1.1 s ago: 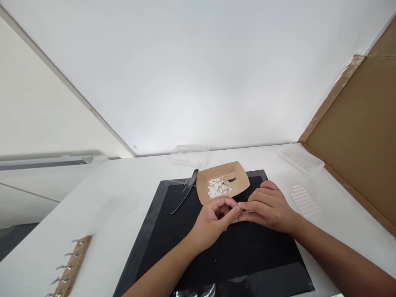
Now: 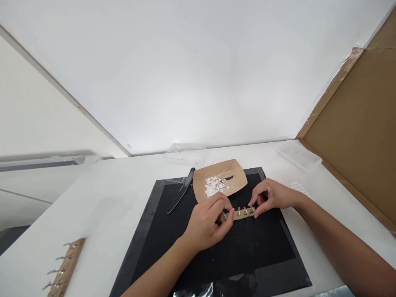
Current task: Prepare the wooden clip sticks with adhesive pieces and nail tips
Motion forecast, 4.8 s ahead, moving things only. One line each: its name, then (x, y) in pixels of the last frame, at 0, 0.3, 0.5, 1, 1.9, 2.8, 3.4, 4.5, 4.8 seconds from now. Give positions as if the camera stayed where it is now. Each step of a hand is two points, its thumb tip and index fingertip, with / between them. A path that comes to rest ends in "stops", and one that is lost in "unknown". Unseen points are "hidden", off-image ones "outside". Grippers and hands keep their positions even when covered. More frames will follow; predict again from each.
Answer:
left hand: (230, 212)/(231, 213) (230, 212)/(232, 214) (231, 211)/(232, 214) (230, 212)/(231, 214) (231, 211)/(232, 214) (239, 218)/(238, 207) (236, 217)/(238, 211) stops
right hand: (256, 220)/(251, 208) (256, 218)/(251, 207) (256, 218)/(251, 207) (256, 217)/(252, 207) (256, 217)/(251, 207) (254, 211)/(251, 206) (253, 212)/(253, 208) (252, 211)/(254, 207) (250, 209)/(251, 206)

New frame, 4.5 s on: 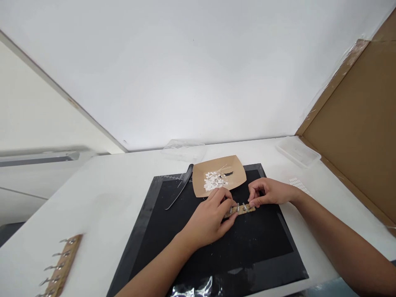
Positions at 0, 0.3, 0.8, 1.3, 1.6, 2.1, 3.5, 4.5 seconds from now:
left hand: (234, 213)/(235, 208) (234, 214)/(235, 209) (234, 214)/(237, 204) (234, 214)/(237, 207) (235, 214)/(236, 207) (235, 214)/(236, 208) (238, 212)/(241, 214) (234, 218)/(233, 213)
right hand: (251, 207)/(253, 203) (249, 205)/(249, 202) (249, 207)/(249, 202) (256, 218)/(249, 204) (255, 217)/(247, 203) (244, 210)/(244, 204) (243, 211)/(247, 207) (243, 211)/(247, 206)

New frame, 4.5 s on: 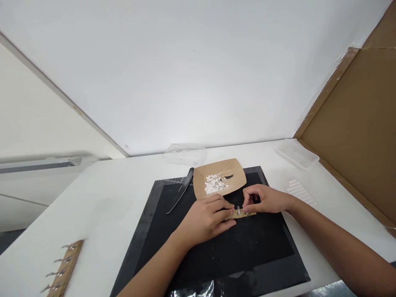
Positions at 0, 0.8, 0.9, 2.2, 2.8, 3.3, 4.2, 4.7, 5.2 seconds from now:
left hand: (235, 221)/(234, 216) (234, 213)/(227, 219) (234, 212)/(227, 219) (227, 216)/(220, 218) (228, 214)/(221, 218) (228, 217)/(224, 215) (227, 219)/(227, 212) (225, 218)/(222, 213) (224, 219)/(223, 213)
right hand: (244, 214)/(248, 209) (243, 214)/(248, 210) (243, 214)/(248, 210) (243, 215)/(247, 209) (243, 215)/(247, 209) (253, 230)/(241, 207) (249, 221)/(243, 209) stops

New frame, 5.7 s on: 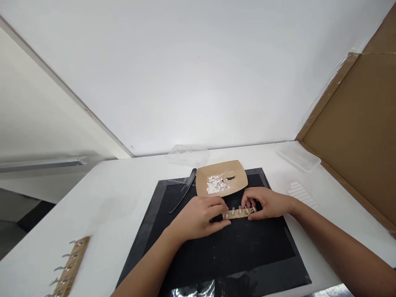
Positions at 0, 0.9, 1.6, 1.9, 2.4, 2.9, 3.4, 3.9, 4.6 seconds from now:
left hand: (228, 222)/(226, 216) (227, 220)/(225, 214) (227, 221)/(226, 210) (226, 220)/(228, 210) (226, 221)/(228, 211) (230, 222)/(229, 214) (230, 222)/(228, 215) (231, 222)/(227, 215) (233, 220)/(234, 212)

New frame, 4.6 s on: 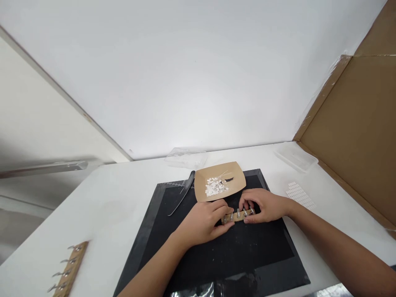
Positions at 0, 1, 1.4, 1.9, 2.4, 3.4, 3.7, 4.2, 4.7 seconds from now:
right hand: (246, 224)/(242, 212) (247, 227)/(238, 209) (247, 226)/(239, 209) (247, 226)/(236, 206) (247, 228)/(238, 211) (245, 204)/(245, 206) (248, 206)/(245, 206) (246, 205)/(242, 205) (248, 206)/(244, 212)

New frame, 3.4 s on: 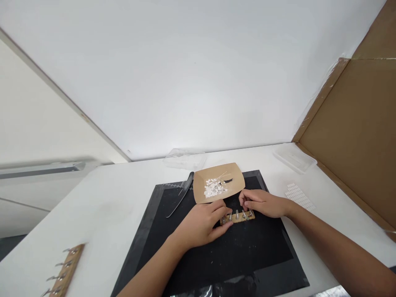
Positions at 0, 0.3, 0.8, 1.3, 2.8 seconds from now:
left hand: (230, 222)/(231, 214) (230, 222)/(231, 214) (230, 221)/(231, 214) (229, 222)/(231, 215) (230, 225)/(216, 219)
right hand: (244, 206)/(244, 207) (247, 207)/(244, 207) (245, 207)/(241, 207) (247, 207)/(243, 213) (242, 215)/(234, 205)

